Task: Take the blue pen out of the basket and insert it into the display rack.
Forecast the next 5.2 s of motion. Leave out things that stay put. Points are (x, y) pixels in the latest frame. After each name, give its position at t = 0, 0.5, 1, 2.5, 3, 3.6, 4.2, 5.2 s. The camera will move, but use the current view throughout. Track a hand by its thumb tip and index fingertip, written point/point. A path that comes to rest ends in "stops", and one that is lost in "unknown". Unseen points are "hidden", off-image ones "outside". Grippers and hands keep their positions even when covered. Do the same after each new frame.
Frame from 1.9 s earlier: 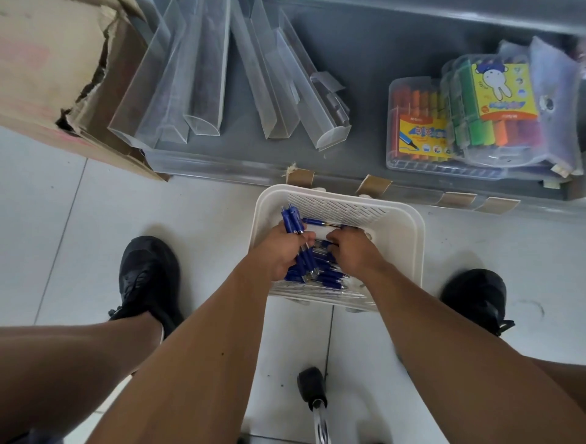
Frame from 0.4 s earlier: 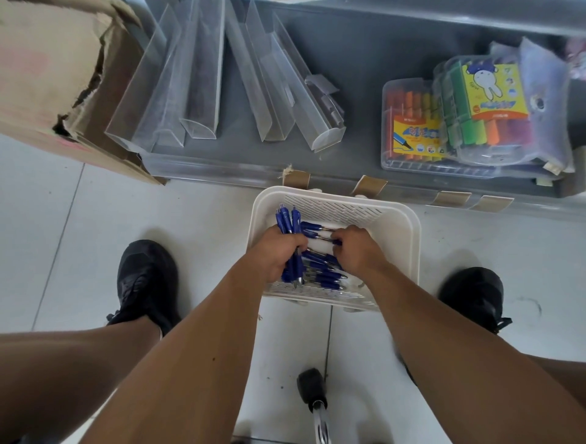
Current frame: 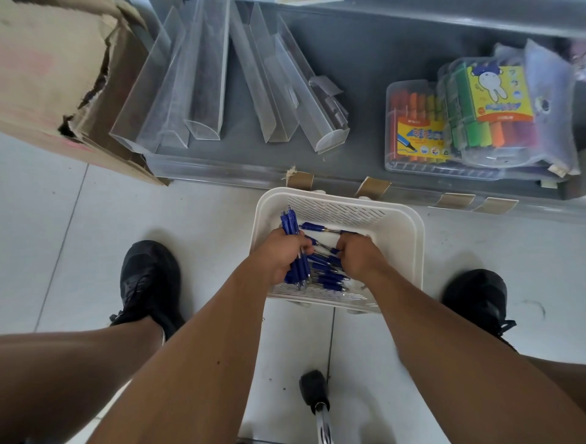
bunch of blue pens: (296, 245) (297, 244) (302, 245) (324, 211) (381, 69) hidden hidden hidden
blue pen: (323, 246) (303, 246) hidden hidden hidden hidden hidden hidden
left hand: (310, 243)/(309, 237) (310, 239)/(311, 233) (317, 241)/(316, 233) (348, 207)/(353, 196) (413, 47)/(427, 17) unknown
right hand: (343, 254)/(338, 246) (313, 264)/(307, 260) (340, 255)/(332, 228) (337, 229)/(349, 226) (404, 104)/(411, 100) unknown

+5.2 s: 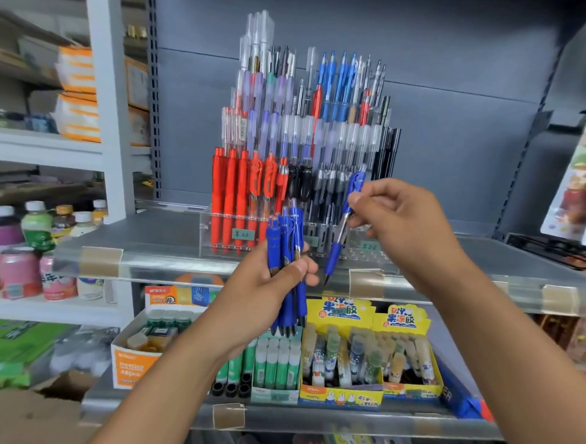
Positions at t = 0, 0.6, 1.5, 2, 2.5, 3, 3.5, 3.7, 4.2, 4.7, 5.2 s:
blue pen: (342, 229) (380, 168) (359, 199) (359, 199) (359, 199) (359, 199) hidden hidden hidden hidden hidden
blue pen: hidden hidden hidden (307, 265) (351, 230) (383, 166) (361, 204) stops
blue pen: hidden hidden hidden hidden hidden hidden hidden hidden (304, 272) (315, 257) (390, 174)
left hand: (300, 261)/(309, 247) (308, 263)/(318, 252) (307, 262)/(317, 249) (308, 261)/(321, 239) (297, 255)/(307, 243) (297, 252)/(308, 234) (301, 256)/(313, 240) (302, 257)/(315, 241) (305, 260)/(318, 236) (304, 259)/(321, 245) (305, 258)/(319, 240)
right hand: (350, 191)/(353, 198) (389, 145)/(392, 149) (379, 178)/(372, 186) (300, 242)/(304, 249) (352, 206)/(354, 222) (388, 144)/(388, 164) (360, 190)/(365, 204) (360, 198)/(365, 215) (304, 236)/(298, 234) (318, 237)/(319, 246) (404, 151)/(400, 156)

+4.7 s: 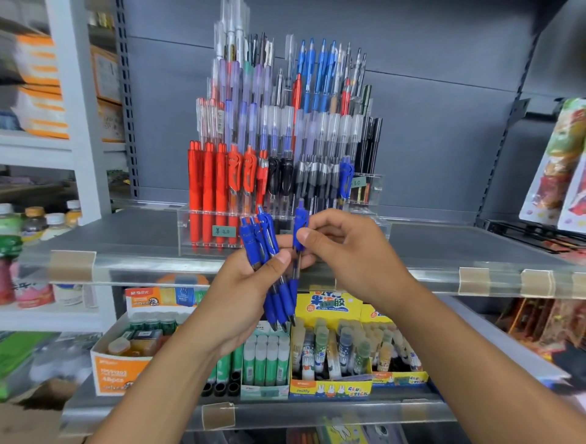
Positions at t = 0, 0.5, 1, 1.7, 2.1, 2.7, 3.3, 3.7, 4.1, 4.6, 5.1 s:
bunch of blue pens: (268, 268) (269, 267) (270, 270) (277, 278) (278, 284) (275, 276) stops
blue pen: (297, 252) (371, 164) (355, 172) (348, 198) (348, 198) (348, 198) (348, 198) (348, 198) hidden hidden hidden
blue pen: hidden hidden hidden hidden (297, 269) (383, 189) (371, 162) (364, 171) (352, 193) stops
left hand: (286, 255)/(303, 240) (287, 253)/(301, 234) (289, 257)/(303, 237) (296, 264)/(309, 240) (302, 267)/(319, 248) (296, 263)/(313, 244) (295, 262)/(312, 243) (297, 264)/(313, 243) (299, 264)/(314, 243) (294, 262)/(311, 242) (300, 265)/(320, 250)
right hand: (300, 232)/(301, 240) (384, 141)/(380, 146) (363, 146)/(360, 159) (311, 208)/(306, 218) (295, 237)/(298, 251) (396, 158)/(386, 171) (383, 135)/(376, 152) (374, 145)/(366, 161) (361, 171)/(363, 185) (376, 159)/(374, 165) (272, 244)/(282, 262)

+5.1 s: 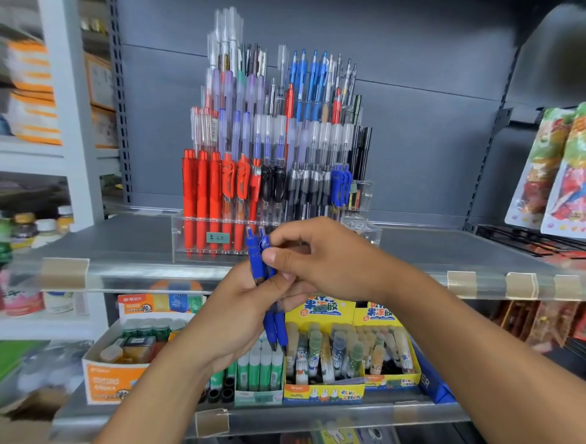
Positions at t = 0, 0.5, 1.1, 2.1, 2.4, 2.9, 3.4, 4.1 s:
bunch of blue pens: (266, 286) (255, 283) (249, 278) (249, 278) (253, 281) hidden hidden hidden
blue pen: (274, 286) (279, 256) (332, 212) (349, 194) (346, 203) stops
blue pen: hidden hidden hidden hidden hidden (264, 289) (298, 257) (375, 168)
left hand: (292, 272)/(312, 256) (285, 266)/(306, 250) (278, 258)/(297, 242) (278, 257)/(297, 243) (282, 261)/(301, 247) (296, 268)/(313, 245) (302, 274)/(316, 256) (279, 257)/(302, 238)
right hand: (265, 251)/(275, 269) (277, 218)/(285, 236) (333, 179)/(332, 185) (355, 174)/(355, 185) (348, 190)/(354, 192) (260, 249)/(265, 250) (296, 228)/(301, 229) (388, 144)/(385, 139)

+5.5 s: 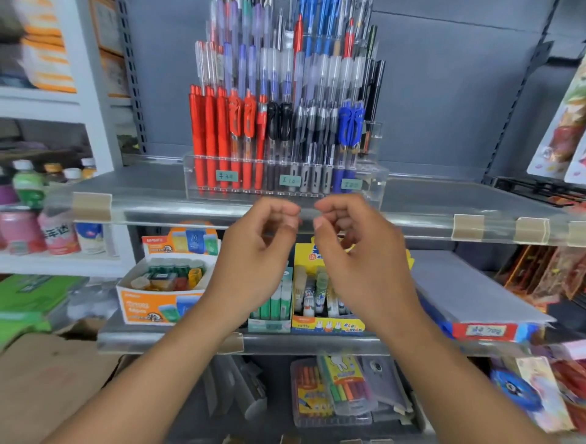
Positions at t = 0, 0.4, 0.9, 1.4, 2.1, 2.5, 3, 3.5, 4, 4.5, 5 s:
left hand: (294, 218)/(303, 213) (268, 308)/(271, 310) (247, 423)/(244, 421) outside outside outside outside outside outside outside outside
right hand: (316, 219)/(312, 209) (297, 329)/(293, 322) (269, 419)/(270, 422) outside outside outside outside outside outside outside outside

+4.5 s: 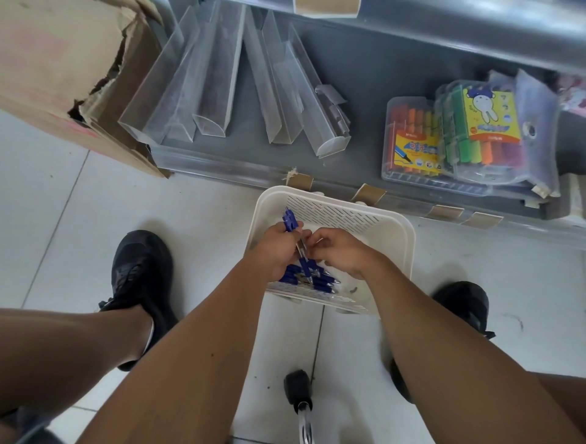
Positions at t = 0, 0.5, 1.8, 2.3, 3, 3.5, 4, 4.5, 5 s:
blue pen: hidden hidden hidden hidden hidden (314, 260) (303, 242) hidden hidden
left hand: (299, 230)/(304, 226) (298, 236)/(303, 229) (301, 228)/(306, 231) (301, 226)/(307, 227) (299, 222)/(303, 222) (298, 223)/(301, 228) (307, 221)/(308, 215) (300, 225)/(304, 226) (299, 224)/(302, 225)
right hand: (307, 255)/(305, 248) (322, 261)/(319, 256) (320, 264)/(315, 261) (313, 267)/(306, 265) (318, 280)/(318, 274) (323, 267)/(319, 265) (305, 255)/(302, 249) (319, 265)/(312, 260) (315, 285)/(315, 280)

